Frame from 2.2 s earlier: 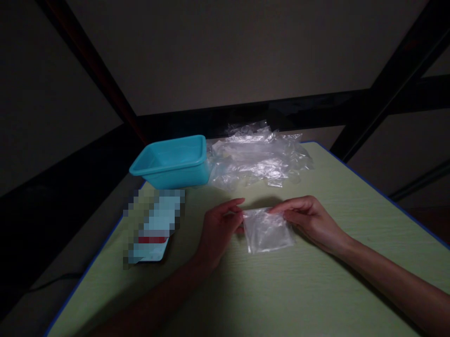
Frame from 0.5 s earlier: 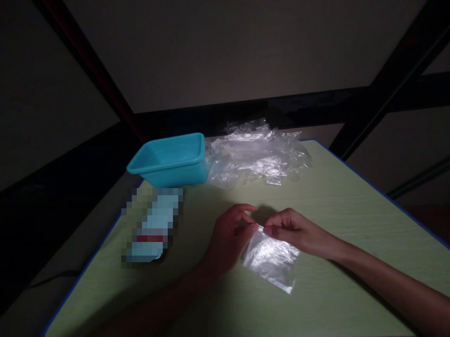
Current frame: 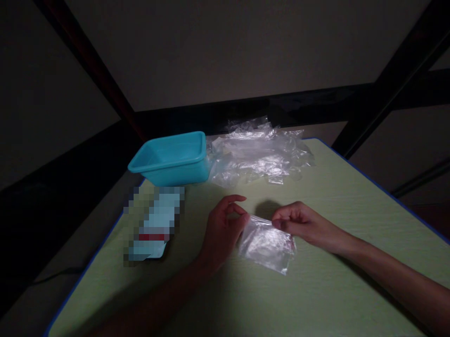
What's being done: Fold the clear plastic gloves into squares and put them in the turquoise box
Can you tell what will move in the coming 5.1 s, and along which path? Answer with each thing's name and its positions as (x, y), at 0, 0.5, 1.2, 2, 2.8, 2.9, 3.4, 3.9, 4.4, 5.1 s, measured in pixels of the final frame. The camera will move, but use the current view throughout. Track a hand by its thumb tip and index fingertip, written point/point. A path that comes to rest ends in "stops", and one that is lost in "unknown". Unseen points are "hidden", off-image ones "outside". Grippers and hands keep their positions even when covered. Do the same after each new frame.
clear plastic glove: (266, 244) (256, 229) (258, 222) (263, 210) (263, 209) (263, 207) (265, 208) (264, 207) (268, 202) (265, 209)
left hand: (251, 216)/(245, 201) (242, 207)/(232, 196) (241, 203)/(230, 195) (252, 219)/(252, 203) (252, 220)/(247, 196) (252, 219)/(246, 196) (253, 219)/(247, 196) (252, 218)/(251, 196) (248, 212)/(247, 198) (184, 171)/(178, 167)
right hand: (271, 229)/(281, 238) (273, 210)/(270, 208) (263, 220)/(257, 210) (266, 221)/(259, 198) (268, 221)/(259, 194) (268, 220)/(259, 196) (266, 220)/(258, 198) (266, 218)/(258, 196) (268, 214)/(262, 191) (266, 218)/(257, 196)

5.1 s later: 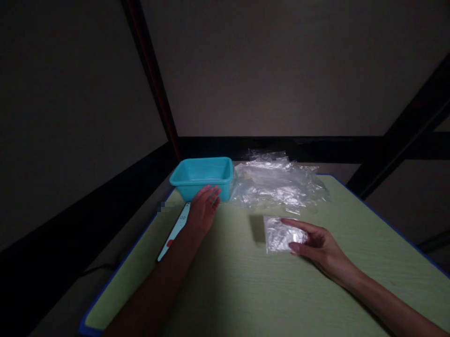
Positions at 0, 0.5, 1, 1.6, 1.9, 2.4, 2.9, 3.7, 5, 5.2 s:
clear plastic glove: (285, 235) (285, 235) (285, 234) (251, 174) (221, 175) (207, 181) (208, 177) (228, 163) (222, 171) (223, 174)
left hand: (214, 190)/(211, 185) (215, 188)/(209, 188) (217, 191)/(214, 199) (219, 201)/(220, 202) (219, 201)/(220, 203) (220, 199)/(219, 200) (219, 196)/(220, 202) (221, 190)/(219, 197) (215, 165)/(215, 167) (218, 168)/(217, 169)
right hand: (287, 244)/(277, 222) (286, 244)/(277, 222) (290, 240)/(280, 223) (256, 178)/(251, 163) (226, 176)/(219, 167) (217, 183)/(214, 173) (215, 178)/(213, 171) (232, 172)/(234, 165) (247, 160)/(246, 162) (238, 166)/(238, 172)

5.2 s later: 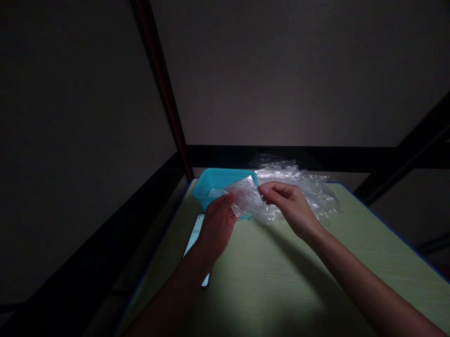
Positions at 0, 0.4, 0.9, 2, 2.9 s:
clear plastic glove: (243, 197) (247, 203) (250, 208) (247, 204) (242, 201)
left hand: (239, 191)/(237, 191) (244, 199)/(242, 197) (247, 200)/(247, 198) (257, 233)/(263, 221) (242, 204)/(237, 203)
right hand: (260, 189)/(258, 194) (254, 193)/(255, 193) (252, 193)/(256, 195) (256, 201)/(260, 206) (255, 189)/(256, 190)

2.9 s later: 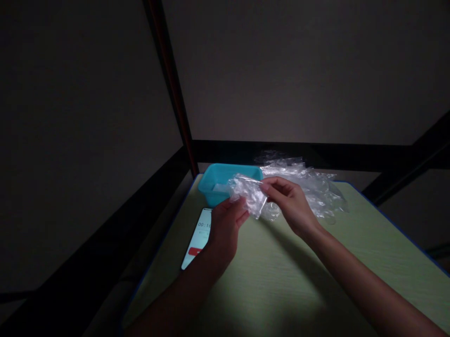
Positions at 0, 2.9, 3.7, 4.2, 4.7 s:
clear plastic glove: (247, 195) (235, 191) (239, 198) hidden hidden
left hand: (248, 198)/(243, 197) (238, 182)/(236, 178) (252, 199)/(252, 195) unknown
right hand: (261, 183)/(262, 184) (255, 201)/(264, 202) (255, 199)/(264, 198) (255, 193)/(263, 192) (255, 192)/(263, 190)

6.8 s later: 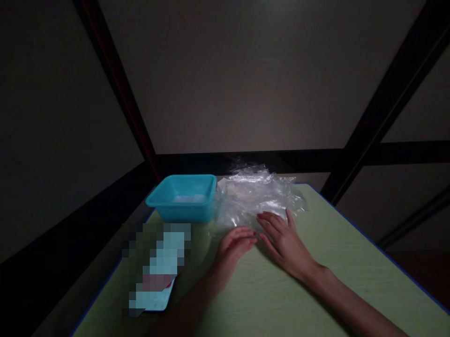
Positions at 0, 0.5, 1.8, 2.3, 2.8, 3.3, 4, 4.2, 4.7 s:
clear plastic glove: (246, 215) (239, 236) (269, 261) (251, 286) (258, 288) (271, 288) (277, 291) (277, 291) (280, 293)
right hand: (259, 233)/(252, 221) (264, 261)/(249, 253) (270, 277)/(277, 291) (260, 278)/(246, 271) (265, 277)/(255, 236) (287, 256)/(290, 250) (256, 293)/(250, 243) (269, 284)/(264, 239) (272, 235)/(267, 225)

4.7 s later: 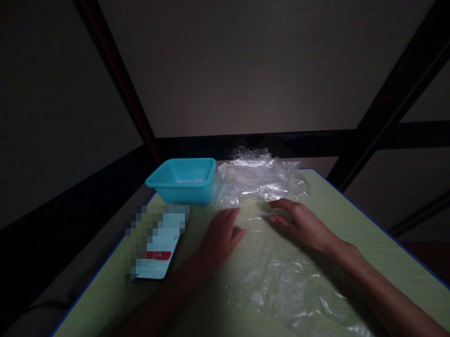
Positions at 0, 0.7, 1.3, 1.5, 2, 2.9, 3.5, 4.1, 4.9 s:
clear plastic glove: (276, 270) (274, 270) (274, 266) (272, 267) (273, 266) (267, 211) (275, 275) (278, 281) (264, 251)
left hand: (241, 231)/(241, 211) (236, 231)/(236, 228) (235, 216)/(234, 222) (233, 213)/(233, 221) (232, 211)/(232, 218) (230, 211)/(233, 214) (236, 230)/(240, 228) (238, 235)/(236, 236) (229, 219)/(231, 215)
right hand: (270, 216)/(266, 206) (254, 231)/(260, 220) (264, 214)/(263, 207) (267, 212)/(265, 204) (277, 229)/(278, 217) (310, 211)/(307, 219) (291, 225)/(291, 230) (294, 223)/(292, 228) (258, 305)/(263, 288)

